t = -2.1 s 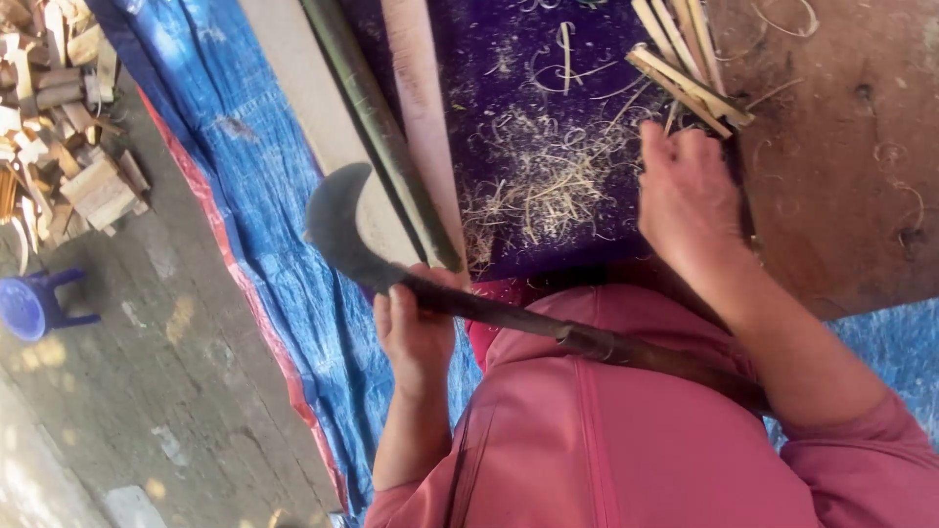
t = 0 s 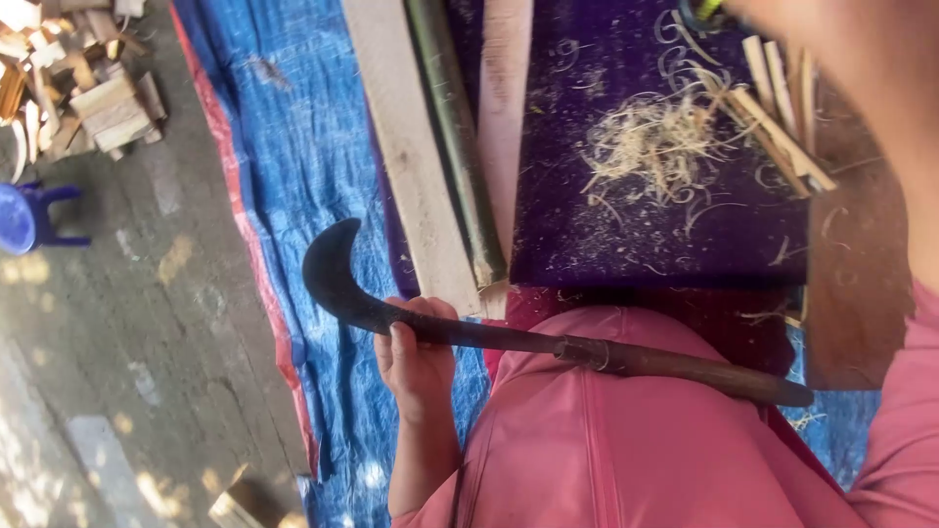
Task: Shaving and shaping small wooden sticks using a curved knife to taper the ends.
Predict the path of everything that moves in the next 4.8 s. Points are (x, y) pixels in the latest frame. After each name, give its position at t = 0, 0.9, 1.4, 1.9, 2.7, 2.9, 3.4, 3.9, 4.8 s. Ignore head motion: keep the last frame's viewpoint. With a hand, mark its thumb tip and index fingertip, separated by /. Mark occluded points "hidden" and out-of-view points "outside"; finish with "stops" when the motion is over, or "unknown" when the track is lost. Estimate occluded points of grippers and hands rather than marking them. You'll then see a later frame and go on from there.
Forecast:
curved knife with wooden handle: (514, 340) (541, 351) (542, 349) (544, 347) (554, 345) (543, 340) (551, 337) (558, 341) (539, 350)
bundle of split bamboo sticks: (778, 114) (721, 100) (724, 114) (836, 132) outside outside stops
left hand: (395, 325)/(414, 317) (430, 326)/(447, 323) (429, 324)/(444, 317) (433, 326)/(445, 311) (440, 321)/(453, 313) (426, 315)/(433, 309) (432, 310)/(445, 298) (439, 315)/(454, 319) (429, 334)/(441, 327)
right hand: (675, 34)/(680, 53) (740, 166)/(761, 69) (738, 159)/(762, 115) (795, 136)/(837, 78) outside outside (809, 151)/(854, 105) (767, 218)/(834, 158) (596, 115)/(626, 46)

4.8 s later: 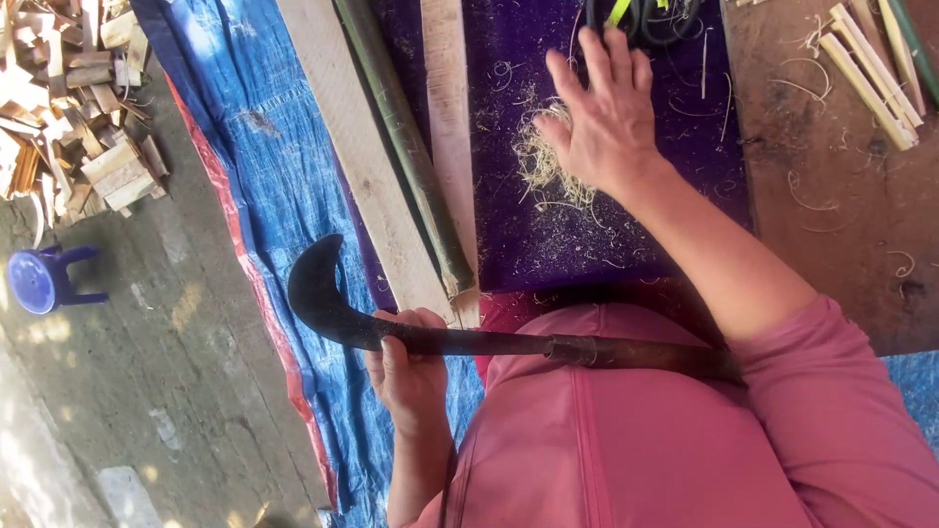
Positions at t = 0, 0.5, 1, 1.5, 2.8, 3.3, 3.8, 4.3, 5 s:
curved knife with wooden handle: (499, 343) (508, 339) (510, 337) (508, 339) (538, 339) (532, 327) (568, 330) (622, 322) (904, 243)
clump of wood shavings: (549, 154) (549, 154) (549, 154) (548, 165) (577, 106) outside (764, 370) hidden hidden
left hand: (390, 337)/(403, 330) (395, 329)/(404, 316) (395, 326)/(403, 306) (394, 332)/(407, 321) (420, 326)/(434, 335) (438, 277)/(431, 277) (490, 284)/(483, 280) (534, 291)/(548, 287) (477, 278)/(498, 269)
right hand: (535, 119)/(553, 54) (562, 114)/(565, 53) (629, 107)/(645, 60) (582, 157)/(567, 126) (589, 91)/(592, 113) outside (854, 391)/(862, 384) (892, 307)/(884, 259) (910, 236)/(812, 193)

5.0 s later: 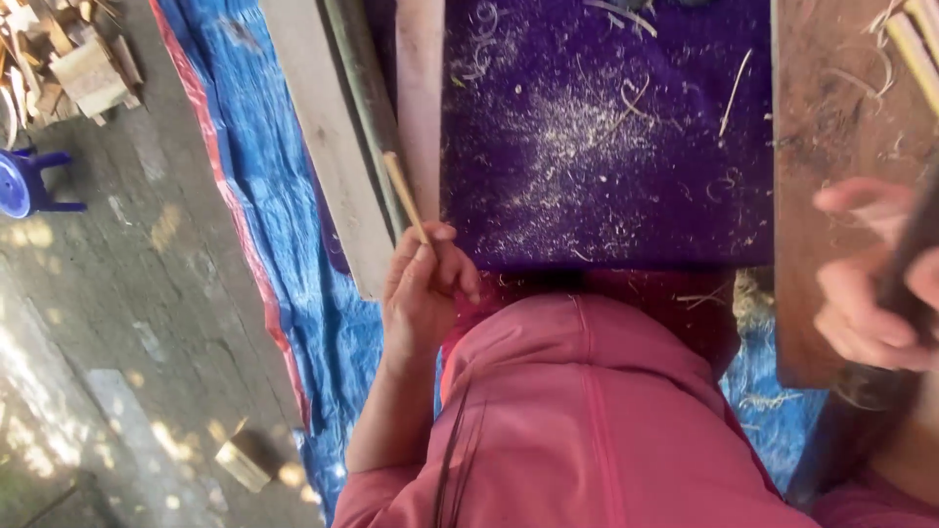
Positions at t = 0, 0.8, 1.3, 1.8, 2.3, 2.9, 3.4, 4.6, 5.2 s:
curved knife with wooden handle: (907, 279) outside (887, 356) (616, 324) (591, 328) outside outside (584, 321) (616, 290)
thin bamboo stick: (408, 202) (503, 206) (730, 194) (609, 212) (584, 205) outside outside (575, 200) (525, 221)
left hand: (426, 243)/(451, 236) (497, 247)/(524, 256) (666, 220)/(690, 240) (536, 243)/(552, 266) (522, 239)/(540, 258) (864, 267)/(899, 259) outside (513, 235)/(518, 275) (480, 246)/(505, 251)
right hand: (916, 271)/(815, 200) outside (907, 306)/(854, 245) (609, 279)/(578, 206) (567, 284)/(539, 205) outside outside (559, 270)/(530, 204) (607, 242)/(585, 180)

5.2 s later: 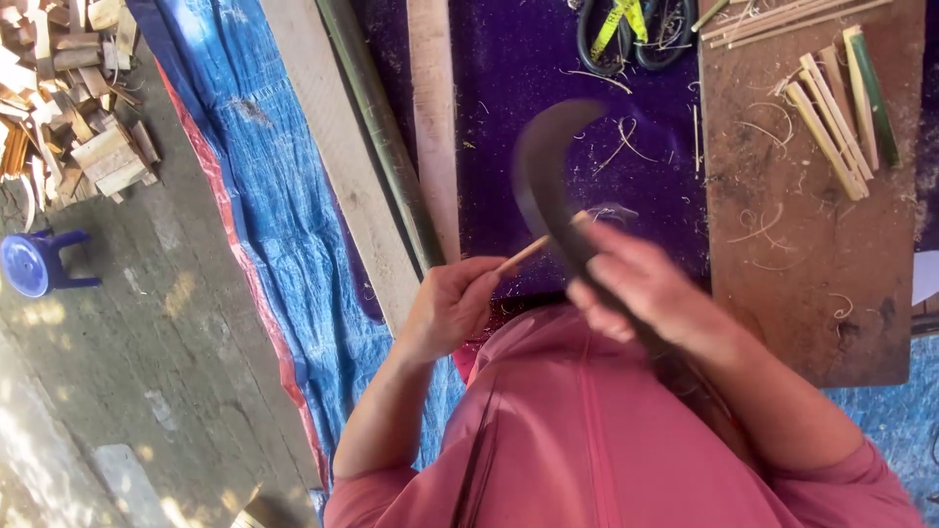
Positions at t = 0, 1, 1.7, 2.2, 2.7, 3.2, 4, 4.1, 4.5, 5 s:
curved knife with wooden handle: (616, 301) (629, 298) (588, 332) (594, 334) (635, 295) (614, 277) (562, 336) (564, 328) (560, 339) (609, 311)
thin bamboo stick: (531, 249) (532, 246) (561, 239) (564, 241) (530, 270) (514, 262) (529, 252) (528, 251) (532, 253) (511, 266)
left hand: (494, 274)/(516, 277) (499, 279)/(519, 268) (521, 277)/(536, 284) (524, 282)/(538, 278) (486, 296)/(514, 299) (474, 296)/(494, 297) (488, 284)/(507, 292) (483, 289)/(505, 290) (496, 287)/(510, 295) (480, 300)/(496, 296)
right hand: (603, 260)/(579, 211) (616, 265)/(593, 202) (560, 300)/(530, 242) (575, 292)/(548, 226) (613, 261)/(592, 200) (605, 252)/(585, 222) (542, 300)/(521, 238) (550, 290)/(523, 245) (540, 303)/(514, 247) (592, 275)/(572, 215)

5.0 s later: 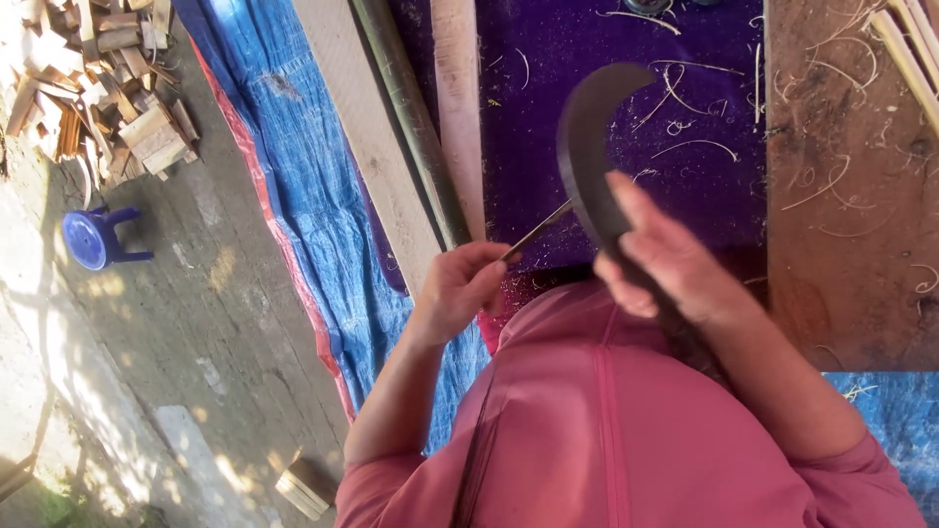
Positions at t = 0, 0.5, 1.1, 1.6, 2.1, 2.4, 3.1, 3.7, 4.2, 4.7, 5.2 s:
curved knife with wooden handle: (643, 279) (590, 313) (594, 315) (596, 305) (598, 301) (605, 303) (678, 272) (606, 314) (605, 313) (632, 299) (610, 313)
thin bamboo stick: (536, 232) (565, 225) (559, 231) (558, 222) (554, 222) (562, 223) (536, 242) (575, 223) (573, 225) (550, 252) (562, 216)
left hand: (502, 268)/(520, 264) (527, 260)/(532, 278) (521, 264)/(525, 287) (520, 256)/(533, 270) (511, 258)/(533, 252) (515, 261)/(534, 263) (504, 271)/(522, 257) (533, 255)/(548, 269) (531, 259)/(552, 265) (519, 287)/(539, 273) (515, 258)/(537, 249)
right hand: (624, 238)/(603, 173) (562, 275)/(530, 226) (561, 278)/(535, 222) (567, 270)/(535, 225) (572, 263)/(542, 225) (580, 263)/(555, 206) (649, 230)/(635, 170) (580, 275)/(552, 220) (581, 274)/(551, 227) (605, 258)/(571, 225) (584, 276)/(598, 187)

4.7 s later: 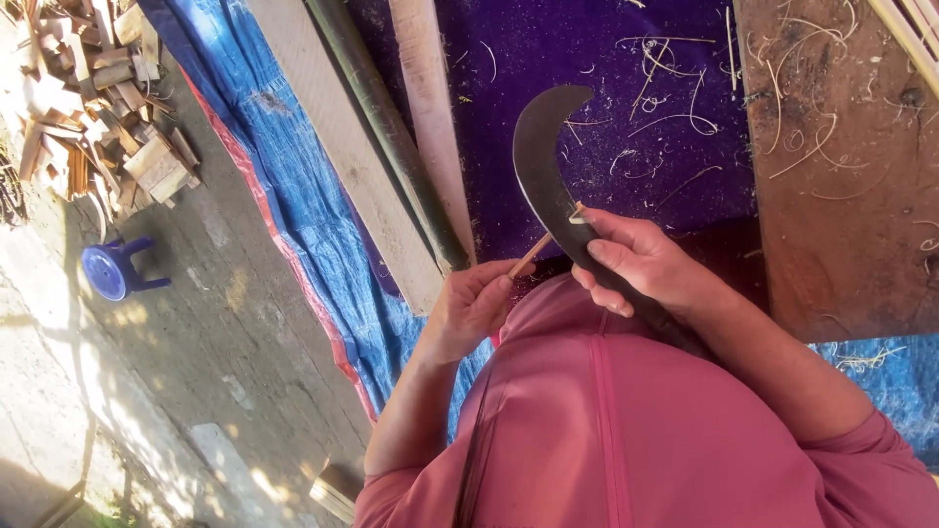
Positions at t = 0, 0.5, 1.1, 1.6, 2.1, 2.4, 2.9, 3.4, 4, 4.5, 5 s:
curved knife with wooden handle: (622, 287) (599, 304) (642, 280) (634, 261) (625, 272) (602, 302) (609, 300) (606, 304) (651, 259) (660, 225) (634, 302)
thin bamboo stick: (537, 246) (547, 209) (528, 230) (526, 256) (526, 251) (532, 226) (535, 236) (557, 230) (558, 240) (577, 236) (605, 226)
left hand: (509, 284)/(529, 268) (503, 255)/(525, 244) (492, 271)/(520, 265) (481, 294)/(509, 288) (485, 285)/(510, 273) (503, 264)/(523, 264) (510, 264)/(530, 262) (522, 267)/(539, 257) (515, 282)/(541, 273) (551, 260)/(576, 249) (564, 265)/(582, 252)
right hand: (592, 248)/(555, 217) (570, 269)/(577, 177) (617, 248)/(604, 167) (622, 237)/(596, 192) (606, 244)/(591, 178) (574, 272)/(555, 200) (583, 269)/(565, 194) (583, 270)/(561, 196) (634, 236)/(625, 173) (658, 213)/(647, 221) (620, 263)/(590, 217)

